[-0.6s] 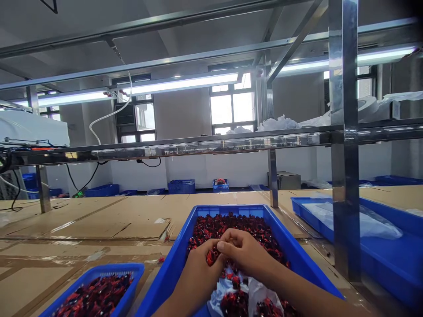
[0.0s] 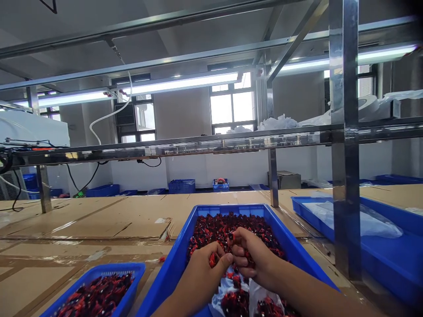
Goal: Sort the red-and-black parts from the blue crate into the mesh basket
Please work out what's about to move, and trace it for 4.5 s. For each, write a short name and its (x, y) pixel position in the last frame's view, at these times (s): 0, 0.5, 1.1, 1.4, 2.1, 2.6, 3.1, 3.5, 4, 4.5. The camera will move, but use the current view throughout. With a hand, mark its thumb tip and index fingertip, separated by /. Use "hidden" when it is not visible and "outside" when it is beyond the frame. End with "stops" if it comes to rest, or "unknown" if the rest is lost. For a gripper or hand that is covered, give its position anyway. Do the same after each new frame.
handful of red-and-black parts: (223, 253) (224, 254) (227, 252) (228, 251) (236, 252) (222, 262) (226, 250) (225, 252) (227, 251) (220, 265)
left hand: (231, 254)/(226, 265) (233, 256)/(226, 268) (225, 261)/(224, 267) (227, 255)/(227, 267) (227, 253)/(227, 242) (222, 264)/(220, 234) (224, 246)/(231, 237) (228, 249)/(232, 235) (221, 240)/(224, 247) (214, 230)/(220, 259)
right hand: (234, 235)/(232, 243) (231, 238)/(233, 248) (215, 263)/(221, 264) (230, 235)/(240, 250) (234, 234)/(235, 247) (215, 257)/(222, 263) (225, 232)/(238, 252) (225, 239)/(233, 249) (226, 234)/(235, 249) (218, 245)/(225, 259)

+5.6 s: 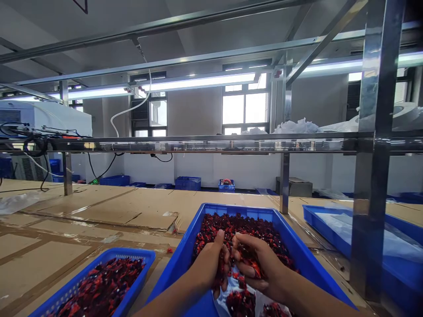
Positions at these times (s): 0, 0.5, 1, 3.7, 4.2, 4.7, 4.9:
handful of red-and-black parts: (239, 259) (230, 262) (224, 261) (106, 290) hidden hidden hidden
left hand: (222, 229)/(230, 261) (226, 233)/(236, 260) (217, 227)/(236, 243) unknown
right hand: (236, 235)/(236, 252) (225, 257)/(226, 259) (231, 260)/(228, 253) (107, 296)/(104, 298) (121, 274)/(127, 279) (229, 307)/(220, 276) (227, 307)/(223, 289)

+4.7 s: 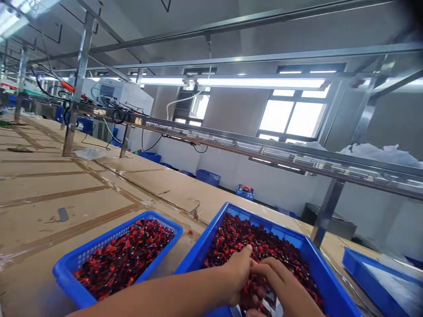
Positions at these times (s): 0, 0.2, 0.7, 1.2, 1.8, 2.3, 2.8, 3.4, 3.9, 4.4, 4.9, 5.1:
handful of red-and-black parts: (252, 284) (253, 289) (268, 276) (266, 283) (252, 279) (257, 271) (260, 268) (263, 270) (250, 271) (254, 275) (257, 272) (259, 267)
left hand: (253, 242)/(266, 265) (244, 245)/(259, 271) (259, 258)/(269, 284) (256, 252)/(261, 273) (250, 243)/(260, 262) (259, 243)/(263, 264) (259, 240)/(260, 259) (261, 243)/(262, 264) (250, 242)/(260, 259) (254, 238)/(257, 261) (259, 237)/(257, 262) (258, 238)/(258, 262)
right hand: (253, 304)/(249, 272) (252, 303)/(251, 285) (285, 270)/(276, 267) (282, 271)/(279, 273) (258, 301)/(257, 290) (271, 273)/(264, 265) (275, 258)/(267, 251) (272, 257)/(265, 258) (251, 288)/(246, 271) (260, 280)/(254, 267) (259, 277)/(254, 264) (269, 255)/(265, 267)

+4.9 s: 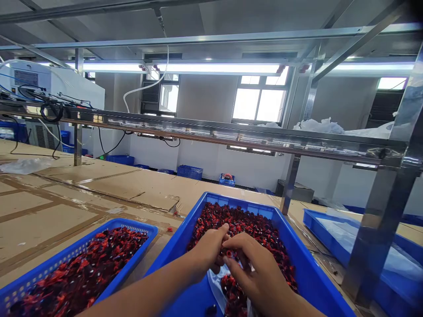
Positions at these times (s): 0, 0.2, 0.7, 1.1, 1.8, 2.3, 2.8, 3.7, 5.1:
handful of red-and-black parts: (227, 254) (230, 249) (238, 249) (226, 255) (239, 249) (239, 246) (229, 252) (258, 243) (230, 248)
left hand: (229, 221)/(228, 244) (229, 222)/(230, 244) (230, 221)/(235, 248) (219, 214)/(231, 245) (235, 242)/(238, 236) (228, 224)/(233, 237) (222, 211)/(232, 241) (239, 231)/(239, 227) (229, 222)/(240, 227)
right hand: (228, 259)/(222, 248) (237, 236)/(234, 248) (242, 237)/(241, 245) (227, 262)/(231, 258) (246, 237)/(249, 250) (253, 236)/(252, 244) (231, 265)/(223, 250) (250, 221)/(250, 236) (227, 266)/(226, 252)

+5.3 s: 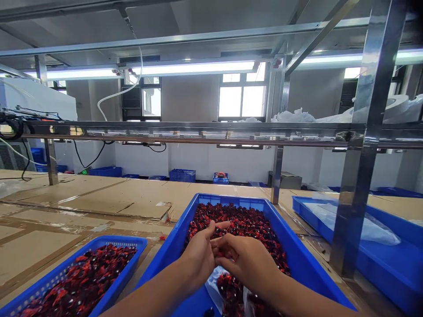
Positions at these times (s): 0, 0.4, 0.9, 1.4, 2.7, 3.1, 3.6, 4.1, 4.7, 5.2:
handful of red-and-black parts: (222, 250) (226, 249) (226, 273) (224, 269) (62, 287) (67, 285) (64, 285) hidden hidden hidden
handful of red-and-black parts: hidden hidden hidden hidden outside outside hidden hidden (218, 241) (217, 244)
left hand: (215, 222)/(227, 224) (228, 240)/(237, 258) (233, 242)/(247, 273) (232, 246)/(233, 263) (87, 272)/(78, 290) (88, 273)/(83, 282) (87, 272)/(83, 281) (169, 232)/(171, 242) (218, 233)/(234, 244) (221, 238)/(230, 250)
right hand: (223, 261)/(218, 251) (228, 250)/(223, 245) (227, 281)/(222, 275) (228, 246)/(224, 243) outside outside unknown

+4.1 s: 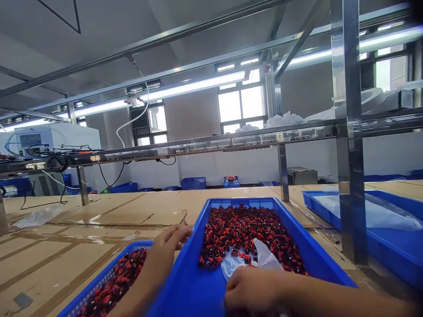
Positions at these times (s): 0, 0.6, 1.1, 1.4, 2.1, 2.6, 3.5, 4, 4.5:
left hand: (188, 227)/(191, 236) (229, 229)/(244, 238) (232, 234)/(241, 243) (232, 226)/(235, 237) (232, 227)/(234, 237) (226, 221)/(233, 234) (227, 217)/(237, 245) (231, 225)/(236, 234) (231, 218)/(234, 218)
right hand: (222, 268)/(227, 276) (224, 238)/(222, 236) (227, 235)/(223, 234) (232, 224)/(226, 216) (229, 236)/(229, 233) (234, 226)/(233, 228) (231, 250)/(227, 238) (234, 221)/(240, 224) unknown

